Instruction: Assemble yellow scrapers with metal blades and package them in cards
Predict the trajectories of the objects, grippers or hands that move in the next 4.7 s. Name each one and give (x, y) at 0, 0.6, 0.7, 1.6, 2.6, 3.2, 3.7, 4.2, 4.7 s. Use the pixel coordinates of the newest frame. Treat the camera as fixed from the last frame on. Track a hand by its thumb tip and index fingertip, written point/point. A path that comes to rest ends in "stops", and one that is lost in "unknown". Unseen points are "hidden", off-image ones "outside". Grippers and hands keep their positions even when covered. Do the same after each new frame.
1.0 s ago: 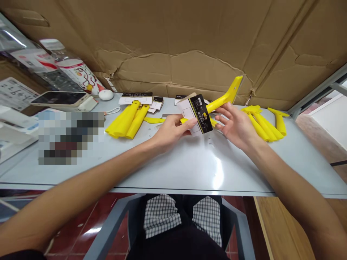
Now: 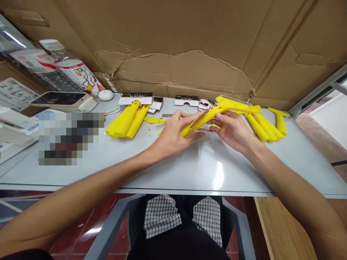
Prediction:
yellow scraper with blade: (205, 118) (202, 136) (200, 135) (195, 141) (198, 143) (197, 149) (196, 149) (196, 149) (196, 155)
black and white packaging card: (200, 123) (211, 126) (210, 127) (203, 127) (188, 118) (196, 128) (197, 128) (197, 128) (200, 127)
left hand: (204, 133)/(205, 119) (201, 124)/(199, 121) (199, 125)/(196, 117) (202, 130)/(193, 110) (191, 120)/(183, 110) (193, 135)/(195, 127) (185, 148)/(189, 138) (188, 158)/(191, 146) (199, 139)/(200, 136)
right hand: (213, 113)/(213, 111) (210, 124)/(208, 115) (208, 124)/(208, 117) (210, 115)/(216, 109) (194, 145)/(196, 133) (198, 149)/(192, 143) (206, 156)/(203, 145) (205, 164)/(203, 146) (204, 164)/(204, 145)

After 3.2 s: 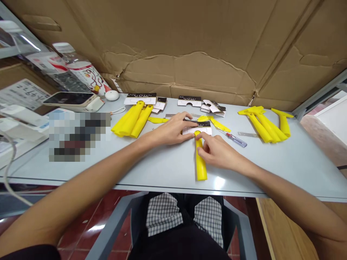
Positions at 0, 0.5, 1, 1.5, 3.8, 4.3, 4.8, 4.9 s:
yellow scraper with blade: (200, 149) (198, 149) (198, 149) (198, 155) (115, 115) (112, 122) (114, 119) (114, 118)
black and white packaging card: (198, 129) (200, 128) (200, 128) (202, 128) (127, 97) (129, 100) stops
left hand: (195, 135)/(198, 127) (187, 148)/(191, 138) (190, 157)/(193, 146) (202, 139)/(202, 137) (129, 109)/(127, 101) (132, 108)/(128, 104) (156, 119)/(149, 105) (155, 118)/(150, 105)
right hand: (200, 149)/(194, 143) (208, 156)/(205, 145) (207, 164)/(205, 146) (206, 164)/(206, 146) (209, 167)/(205, 157) (209, 166)/(205, 157) stops

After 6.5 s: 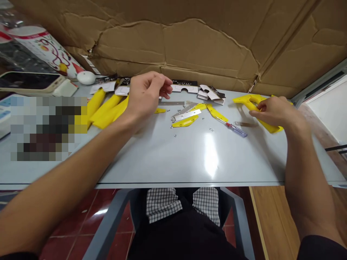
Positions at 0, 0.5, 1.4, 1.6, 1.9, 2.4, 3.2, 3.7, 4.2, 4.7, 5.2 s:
yellow scraper handle: (260, 116) (210, 131) (199, 132) (199, 136) (195, 133) (194, 133) (192, 130) (193, 130) (192, 129) (196, 133) (197, 137)
metal scraper blade: (188, 115) (188, 115) (188, 115) (188, 115) (188, 115) (188, 115) (188, 115) (197, 114) (199, 115) (220, 102) (232, 115)
small purple-handled screwdriver: (235, 129) (235, 129) (235, 129) (235, 129) (233, 127) (229, 123) hidden hidden hidden (218, 133) (218, 133)
left hand: (168, 73)/(172, 86) (184, 92)/(180, 106) (201, 116)/(200, 118) (207, 124)/(204, 128) (201, 117)/(198, 122) (198, 117)/(197, 115) (194, 114)/(194, 114) (194, 114)/(194, 114) (194, 112)/(194, 113) (197, 116)/(195, 114) (200, 121)/(199, 120)
right hand: (251, 109)/(257, 114) (206, 133)/(214, 131) (197, 138)/(191, 135) (194, 143)/(188, 139) (220, 117)/(218, 121) (231, 127)/(229, 128) (217, 123)/(213, 125) (207, 115)/(201, 116) (206, 114)/(206, 120) (232, 103)/(231, 109) (242, 115)/(246, 119)

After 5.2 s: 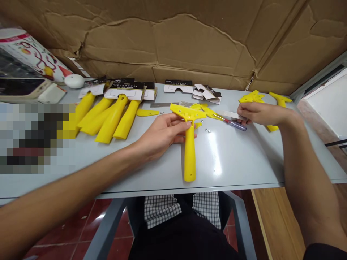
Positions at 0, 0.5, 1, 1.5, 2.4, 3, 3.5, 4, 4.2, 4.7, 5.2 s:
yellow scraper handle: (190, 141) (190, 143) (192, 145) (194, 146) (194, 146) (191, 149) (187, 149) stops
metal scraper blade: (229, 115) (204, 107) (195, 113) (191, 111) (191, 110) (188, 113) (191, 113) stops
yellow clamp plate: (213, 114) (213, 114) (213, 114) (213, 114) (213, 114) (213, 114) (213, 114) (207, 111) (207, 111) (215, 97) (216, 98)
left hand: (194, 122)/(193, 121) (199, 124)/(196, 124) (201, 128)/(198, 124) (204, 129)/(201, 126) (205, 129)/(201, 126) (188, 113)/(190, 122) (184, 113)/(185, 120) stops
right hand: (240, 114)/(243, 118) (210, 108)/(216, 114) (205, 110)/(209, 117) (203, 110)/(205, 117) (193, 113)/(205, 116) (192, 116)/(204, 119) (207, 98)/(209, 110) (210, 117)/(212, 115) (211, 116)/(210, 117) (221, 110)/(222, 107) (214, 110)/(219, 96)

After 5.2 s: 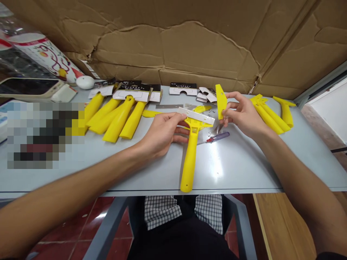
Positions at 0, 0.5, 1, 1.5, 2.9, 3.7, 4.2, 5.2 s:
yellow scraper handle: (191, 149) (192, 150) (192, 149) (192, 149) (196, 147) (197, 148) (199, 147) (192, 149)
metal scraper blade: (196, 116) (198, 116) (198, 115) (197, 115) (195, 108) (195, 110) (197, 109) (198, 113)
yellow clamp plate: (221, 101) (222, 103) (221, 106) (222, 106) (196, 113) (196, 116) (197, 116) (196, 118)
left hand: (189, 115)/(190, 122) (188, 115)/(192, 122) (187, 114)/(192, 121) (188, 114)/(192, 122) (189, 115)/(193, 120) (191, 116)/(196, 120) stops
right hand: (219, 113)/(223, 100) (221, 107)/(226, 103) (223, 110)/(232, 86) (223, 108)/(227, 91) (209, 112)/(212, 111) (206, 116)/(208, 111) (204, 116)/(207, 116) (201, 121)/(203, 116)

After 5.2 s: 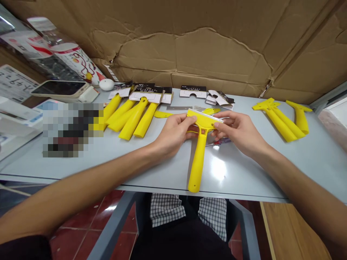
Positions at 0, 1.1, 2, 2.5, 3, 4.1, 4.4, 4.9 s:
yellow scraper handle: (200, 151) (208, 151) (206, 147) (205, 143) (206, 144) (208, 150) (213, 162) (213, 162)
metal scraper blade: (207, 116) (210, 116) (208, 112) (206, 108) (206, 109) (209, 116) (206, 124) (206, 123)
yellow clamp plate: (204, 121) (209, 122) (208, 118) (205, 114) (206, 115) (209, 122) (212, 131) (212, 131)
small purple-handled screwdriver: (221, 142) (221, 142) (221, 142) (228, 135) (240, 121) (239, 123) (251, 128) (251, 128)
left hand: (200, 117)/(205, 122) (196, 117)/(201, 122) (194, 113)/(197, 119) (191, 110)/(193, 116) (192, 111)/(195, 117) (197, 117)/(200, 123) (205, 125)/(208, 133) (205, 125)/(207, 133)
right hand: (209, 123)/(211, 118) (216, 125)/(218, 121) (219, 135)/(220, 128) (234, 134)/(228, 134) (242, 124)/(240, 122) (230, 122)/(228, 126) (213, 126)/(210, 131) (213, 126)/(208, 130)

